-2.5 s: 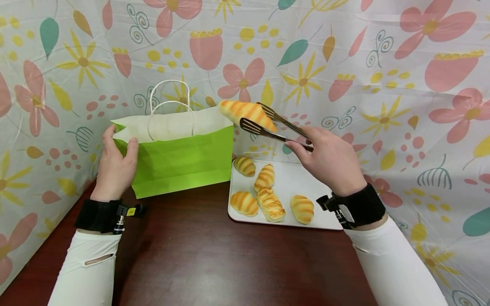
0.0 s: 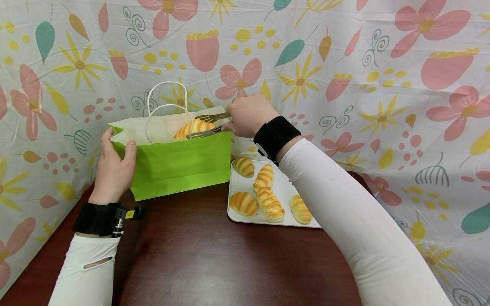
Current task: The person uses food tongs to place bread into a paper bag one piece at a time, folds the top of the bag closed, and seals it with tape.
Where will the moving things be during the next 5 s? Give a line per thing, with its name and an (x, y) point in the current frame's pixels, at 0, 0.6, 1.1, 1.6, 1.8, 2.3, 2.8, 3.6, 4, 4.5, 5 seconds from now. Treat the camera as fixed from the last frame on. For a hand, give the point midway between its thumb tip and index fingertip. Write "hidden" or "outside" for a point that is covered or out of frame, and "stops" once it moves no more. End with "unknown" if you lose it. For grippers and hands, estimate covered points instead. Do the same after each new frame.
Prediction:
metal food tongs: (214, 125) (213, 130) (212, 131) (210, 134) (209, 134) (211, 133) (213, 131) (214, 126) (221, 119) (231, 107) (248, 104)
large striped croissant: (195, 129) (202, 133) (203, 137) (203, 139) (202, 140) (202, 139) hidden hidden hidden hidden hidden
right hand: (238, 126) (237, 130) (232, 133) (228, 134) (228, 135) (231, 136) (234, 134) (237, 128) (243, 122) (253, 111) (271, 109)

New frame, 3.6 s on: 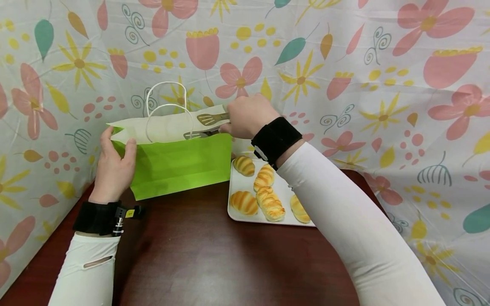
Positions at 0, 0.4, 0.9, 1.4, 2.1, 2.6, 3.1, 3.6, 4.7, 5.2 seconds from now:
metal food tongs: (214, 125) (221, 118) (231, 107) (249, 103) (283, 116) (308, 145) (328, 177) (329, 198) (321, 219) (316, 219)
right hand: (237, 127) (243, 121) (254, 110) (271, 108) (301, 124) (327, 155) (347, 187) (349, 208) (341, 230) (335, 232)

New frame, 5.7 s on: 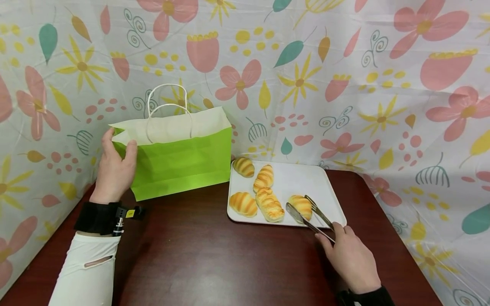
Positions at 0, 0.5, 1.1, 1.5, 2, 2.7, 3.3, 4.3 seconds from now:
metal food tongs: (315, 218) (315, 218) (315, 217) (315, 217) (315, 217) (315, 216) (315, 214) (312, 204)
small oval striped bread roll: (300, 208) (300, 208) (300, 207) (301, 207) (300, 207) (301, 205) (301, 204) (297, 194)
right hand: (334, 232) (334, 232) (334, 230) (334, 230) (335, 230) (334, 228) (335, 227) (332, 219)

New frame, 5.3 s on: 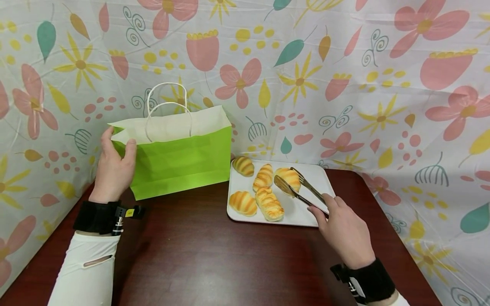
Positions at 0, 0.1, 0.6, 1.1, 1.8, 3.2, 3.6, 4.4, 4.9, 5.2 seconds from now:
metal food tongs: (302, 189) (301, 188) (295, 180) (291, 172) (281, 156) (243, 120) (221, 115) (186, 122) (179, 125) (177, 127)
small oval striped bread roll: (288, 180) (287, 179) (280, 171) (275, 163) (263, 144) (224, 112) (203, 110) (172, 120) (165, 125) (162, 127)
right hand: (324, 204) (323, 203) (317, 194) (313, 186) (303, 169) (267, 130) (246, 126) (211, 125) (205, 129) (203, 132)

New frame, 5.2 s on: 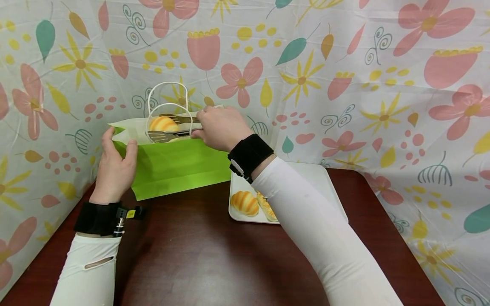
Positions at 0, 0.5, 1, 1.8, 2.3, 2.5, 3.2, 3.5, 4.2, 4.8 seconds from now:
metal food tongs: (178, 128) (173, 130) (174, 135) (175, 138) (173, 141) (172, 141) (173, 141) (173, 139) (187, 129) (212, 119)
small oval striped bread roll: (163, 128) (161, 131) (160, 135) (162, 139) (166, 140) hidden hidden hidden hidden hidden
right hand: (205, 132) (201, 135) (200, 140) (202, 145) (204, 145) (204, 146) (204, 146) (206, 145) (215, 136) (241, 128)

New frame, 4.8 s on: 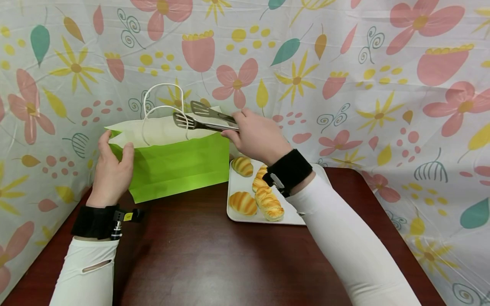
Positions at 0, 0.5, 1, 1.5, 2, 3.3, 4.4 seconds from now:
metal food tongs: (207, 121) (246, 128) (281, 153) (296, 193) (294, 215) (287, 219) (293, 217)
right hand: (236, 128) (270, 138) (305, 165) (318, 203) (316, 225) (308, 233) (315, 232)

